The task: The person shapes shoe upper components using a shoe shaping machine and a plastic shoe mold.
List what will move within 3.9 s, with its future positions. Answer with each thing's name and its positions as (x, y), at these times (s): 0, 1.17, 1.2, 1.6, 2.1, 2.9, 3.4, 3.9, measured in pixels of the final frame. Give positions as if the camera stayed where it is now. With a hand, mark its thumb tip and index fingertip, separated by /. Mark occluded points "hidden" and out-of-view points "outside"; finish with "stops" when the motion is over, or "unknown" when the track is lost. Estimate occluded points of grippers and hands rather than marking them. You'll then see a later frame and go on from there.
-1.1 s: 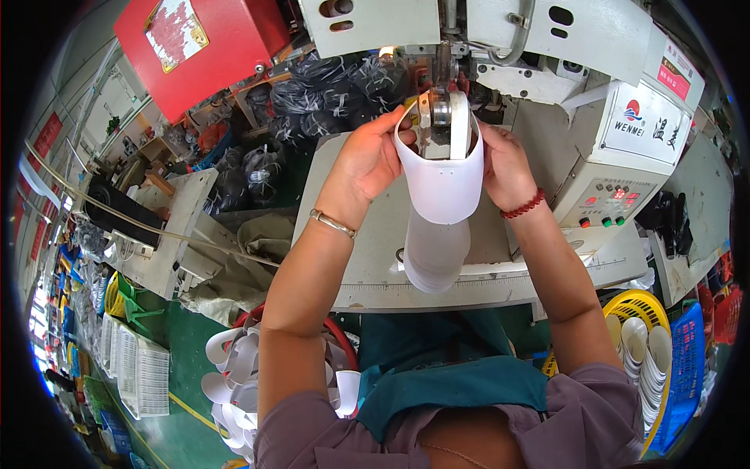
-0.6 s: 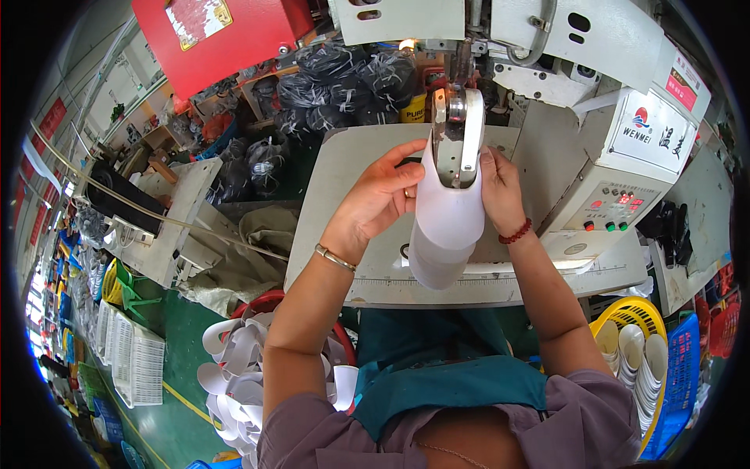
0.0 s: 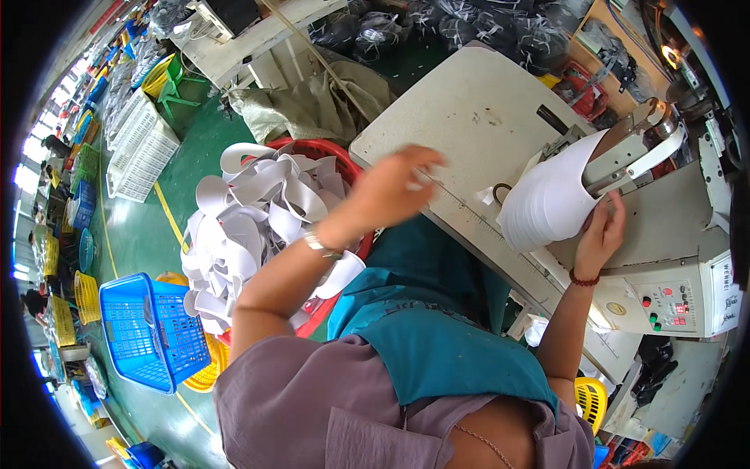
tangled white shoe upper pieces: hidden (390, 267) (397, 261) (421, 261) (418, 235) (384, 250) (415, 225) (418, 218)
left hand: (432, 183)/(444, 161) (376, 247)/(373, 246) (387, 258)/(384, 258) (444, 222)/(444, 214) (391, 250)/(396, 221) (321, 208)/(330, 209) (283, 207)/(296, 208) (377, 229)/(378, 197)
right hand: (603, 203)/(604, 188) (428, 257)/(419, 219) (414, 259)/(402, 216) (439, 244)/(448, 195) (445, 235)/(458, 228) (445, 251)/(443, 255) (472, 240)/(464, 242) (453, 214)/(443, 221)

